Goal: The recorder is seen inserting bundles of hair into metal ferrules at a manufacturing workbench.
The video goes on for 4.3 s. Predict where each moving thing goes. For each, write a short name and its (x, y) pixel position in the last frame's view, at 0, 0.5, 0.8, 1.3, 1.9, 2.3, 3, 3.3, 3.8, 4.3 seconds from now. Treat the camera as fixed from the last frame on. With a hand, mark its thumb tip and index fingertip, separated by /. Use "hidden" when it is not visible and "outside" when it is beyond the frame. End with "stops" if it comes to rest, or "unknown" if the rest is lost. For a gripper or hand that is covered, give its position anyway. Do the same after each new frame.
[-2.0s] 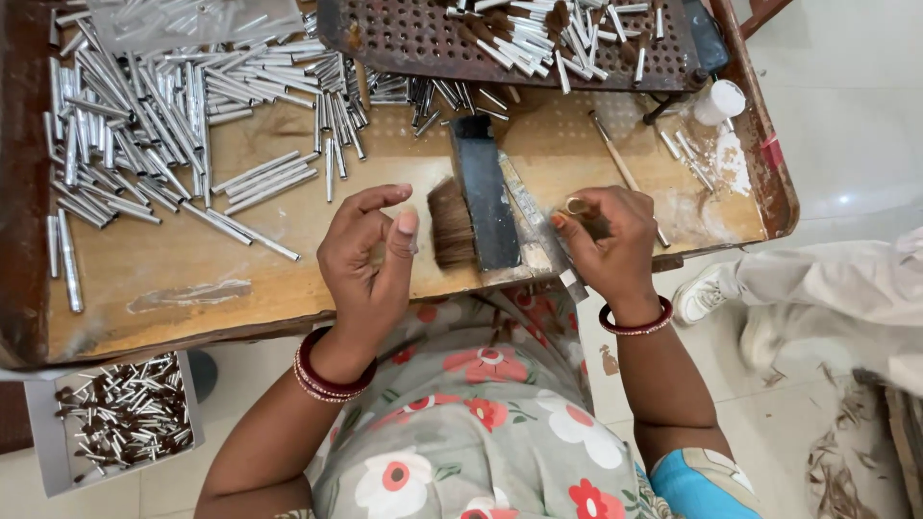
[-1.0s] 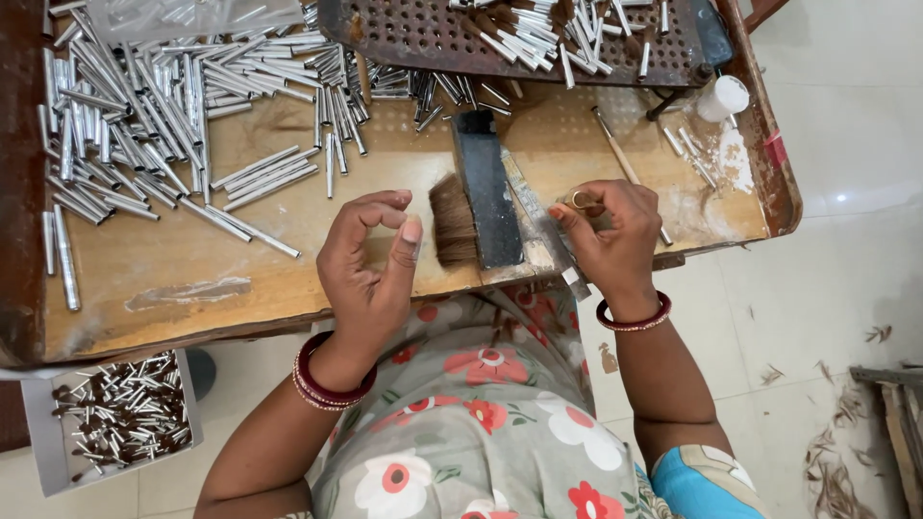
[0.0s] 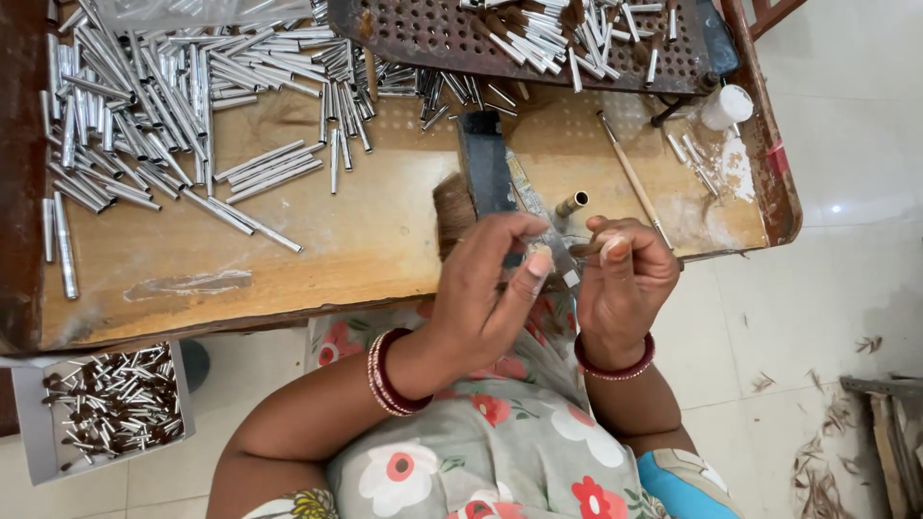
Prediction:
silver metal ferrule: hidden hidden hidden hidden hidden (262, 78) (537, 284) (533, 287) (528, 295) (524, 299)
silver metal ferrule: hidden hidden hidden hidden hidden hidden (373, 246) (387, 282) hidden hidden
tuft of brown hair: (584, 249) (577, 271) (568, 267) (588, 260) (590, 262) (582, 268) (570, 278) (559, 287) (551, 293) (555, 298)
left hand: (542, 257)/(540, 227) (555, 268)/(552, 277) (561, 276)/(557, 276) (225, 91)/(231, 90) (223, 16)/(209, 10) (252, 37)/(252, 41) (528, 290)/(528, 274) (524, 288)/(524, 274) (517, 299)/(516, 285) (518, 304)/(515, 291)
right hand: (621, 244)/(612, 238) (570, 288)/(570, 251) (567, 264)/(575, 261) (602, 263)/(609, 245) (601, 264)/(601, 252) (590, 266)/(591, 257) (585, 278)/(582, 268) (575, 286)/(569, 277) (543, 306)/(552, 285) (544, 306)/(557, 276)

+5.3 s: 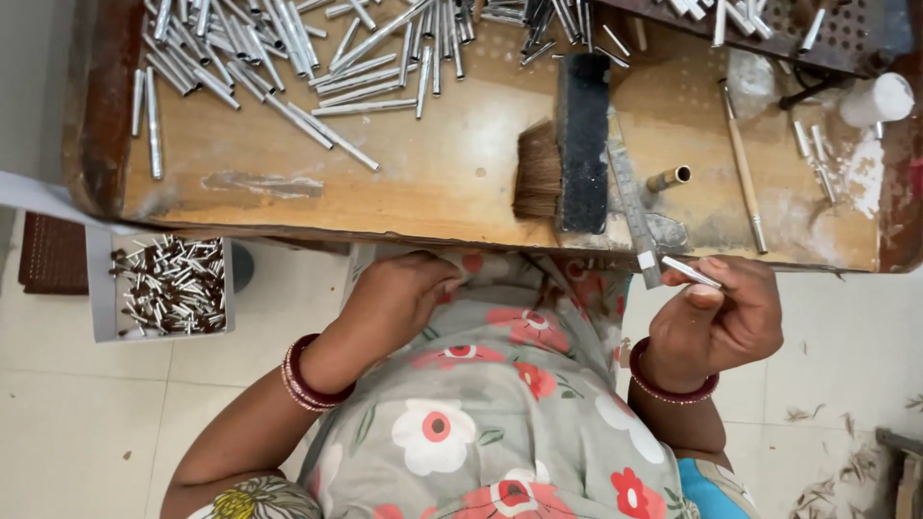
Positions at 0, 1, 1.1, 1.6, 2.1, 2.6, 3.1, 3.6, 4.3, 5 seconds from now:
wooden stick with metal tip: (743, 166) (743, 166) (743, 166) (743, 166) (743, 166) (743, 166) (636, 261) (612, 256) (781, 162) (781, 162)
silver metal ferrule: (691, 272) (672, 263) (662, 262) (650, 259) (637, 246) (591, 240) (532, 190) (550, 209) (603, 287) (601, 287)
tuft of brown hair: (720, 285) hidden hidden hidden hidden hidden hidden (528, 189) (561, 229) (594, 270)
heap of silver ferrules: (267, 43) (267, 43) (285, 16) outside (292, 0) stops
left hand: (443, 290)/(456, 279) (369, 203)/(226, 86) (383, 182)/(258, 66) (415, 102)/outside (460, 112)/outside (584, 244)/(587, 235) (526, 198)/(530, 189) (551, 216)/(547, 216) (588, 275)/(596, 259) (597, 297)/(589, 292)
right hand: (701, 290)/(706, 265) (685, 279)/(689, 252) (676, 281)/(682, 253) (663, 274)/(671, 253) (642, 265)/(657, 253) (613, 248)/(642, 230) (643, 264)/(664, 261) (620, 268)/(636, 263) (596, 299)/(611, 275) (584, 304)/(602, 293)

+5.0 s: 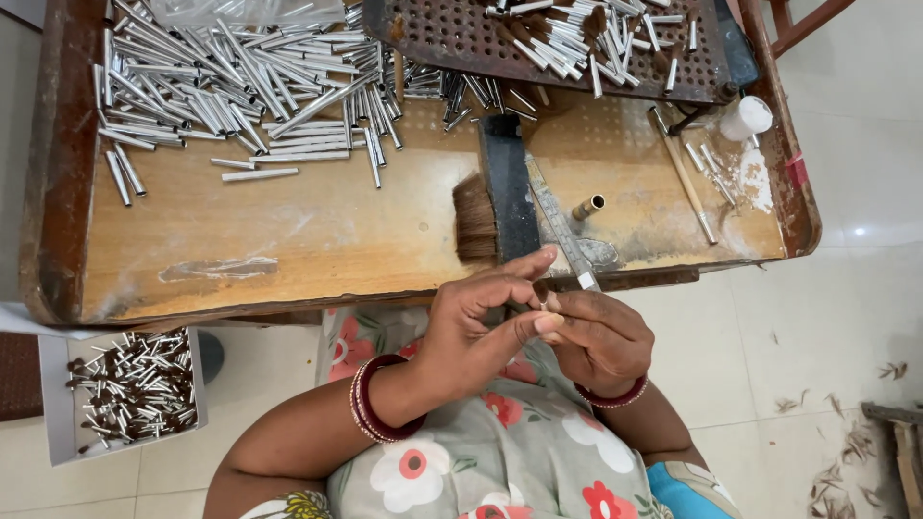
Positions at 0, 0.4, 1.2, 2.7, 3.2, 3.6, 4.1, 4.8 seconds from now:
silver metal ferrule: (549, 307) (567, 320) (606, 320) hidden hidden hidden hidden hidden
tuft of brown hair: (541, 293) (556, 310) (597, 304) hidden hidden hidden hidden hidden
tuft of brown hair: hidden hidden hidden hidden (475, 252) (502, 252) (541, 277) (618, 218)
left hand: (545, 317)/(539, 314) (561, 337)/(557, 311) (555, 347)/(542, 329) (477, 248)/(452, 172) (468, 268)/(464, 233) (483, 266)/(480, 250) (538, 276)/(527, 284) (595, 223)/(621, 149)
right hand: (538, 326)/(553, 313) (569, 332)/(590, 318) (618, 331)/(615, 322) (510, 257)/(521, 243) (487, 249)/(494, 244) (518, 245)/(526, 241) (541, 278)/(557, 267) (622, 208)/(620, 208)

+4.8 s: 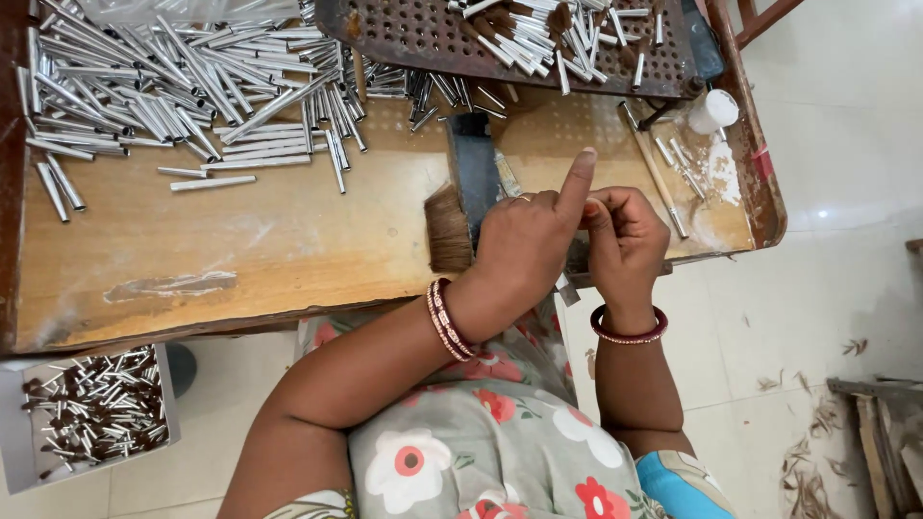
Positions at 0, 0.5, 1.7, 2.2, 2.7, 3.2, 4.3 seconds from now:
small brass tube mould: hidden hidden (582, 198) (577, 192) (570, 194) (560, 201) (560, 201)
tuft of brown hair: (587, 213) hidden (586, 193) (579, 187) (577, 190) (580, 193) (542, 284)
left hand: (565, 219)/(584, 145) (549, 223)/(573, 144) (421, 210)/(410, 213) (419, 214)/(409, 214) (422, 217)/(409, 216) (465, 235)/(452, 218) (498, 261)/(482, 256)
right hand: (590, 202)/(589, 202) (569, 213)/(578, 185) (556, 202)/(575, 195) (552, 203)/(574, 197) (556, 201)/(577, 187) (592, 188)/(592, 189) (551, 279)/(560, 271)

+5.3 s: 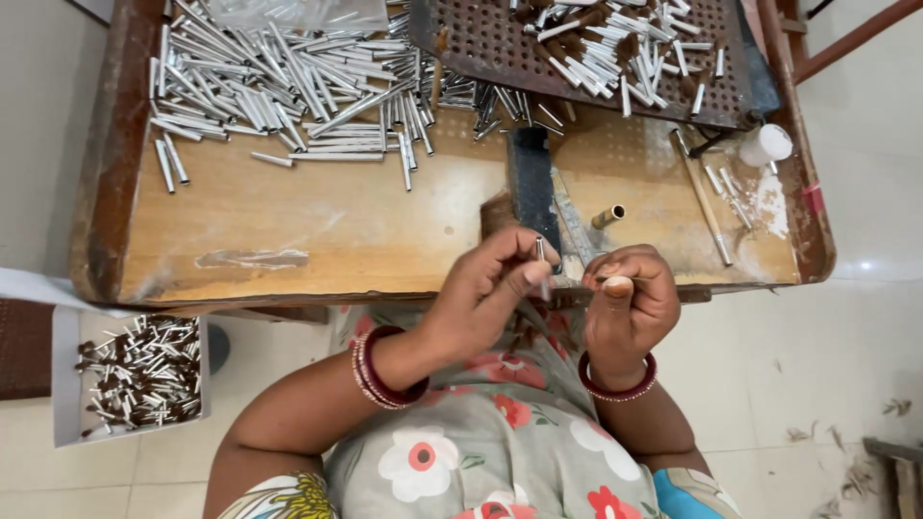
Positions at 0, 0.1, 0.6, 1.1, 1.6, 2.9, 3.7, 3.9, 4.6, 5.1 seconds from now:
wooden stick with metal tip: (702, 198) (702, 198) (702, 198) (702, 198) (702, 198) (702, 198) (670, 192) (575, 278) (632, 209) (682, 173)
silver metal ferrule: (542, 268) (567, 286) (549, 291) (548, 297) (533, 293) (647, 273) (477, 231) (473, 227) (503, 248) (552, 304)
tuft of brown hair: (598, 281) (602, 280) (576, 293) (573, 299) (573, 295) hidden hidden hidden (482, 233) hidden
left hand: (539, 267)/(545, 261) (559, 285)/(563, 277) (533, 290)/(539, 272) (540, 298)/(541, 279) (523, 291)/(523, 280) (463, 244)/(473, 236) (473, 234)/(479, 224) (466, 231)/(474, 223) (500, 254)/(500, 247) (536, 295)/(539, 281)
right hand: (615, 282)/(611, 273) (616, 281)/(610, 274) (598, 292)/(586, 284) (572, 296)/(577, 288) (574, 329)/(594, 278) (660, 278)/(655, 267) (670, 202)/(687, 200) (586, 283)/(603, 281) (647, 228)/(650, 215) (550, 313)/(562, 293)

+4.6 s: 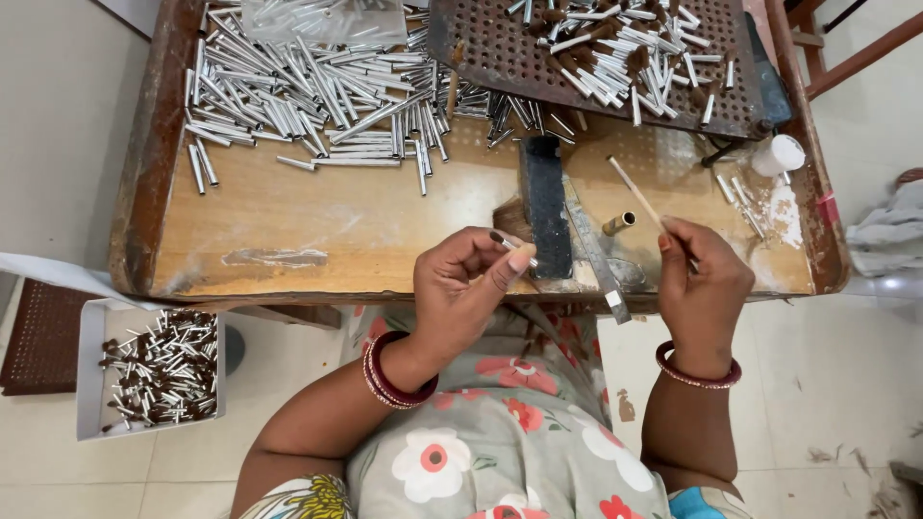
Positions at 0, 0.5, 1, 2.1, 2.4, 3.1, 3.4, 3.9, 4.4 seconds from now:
wooden stick with metal tip: (652, 215) (708, 180) stops
silver metal ferrule: (519, 252) (569, 310) (571, 320) (624, 344) (627, 342) (575, 304) hidden hidden hidden
tuft of brown hair: (498, 238) hidden hidden (615, 324) (619, 324) (570, 284) hidden hidden hidden
left hand: (516, 259)/(516, 252) (552, 303)/(555, 288) (548, 289)/(552, 298) (567, 380)/(555, 357) (570, 378)/(558, 353) (568, 307)/(564, 291) (504, 243)/(491, 194) (542, 282)/(502, 191) (486, 270)/(483, 230)
right hand: (667, 235)/(671, 221) (566, 321)/(578, 300) (574, 335)/(581, 316) (636, 357)/(633, 344) (639, 354)/(635, 342) (565, 326)/(572, 307) (641, 113)/(663, 90) (552, 266)/(562, 252) (512, 257)/(521, 255)

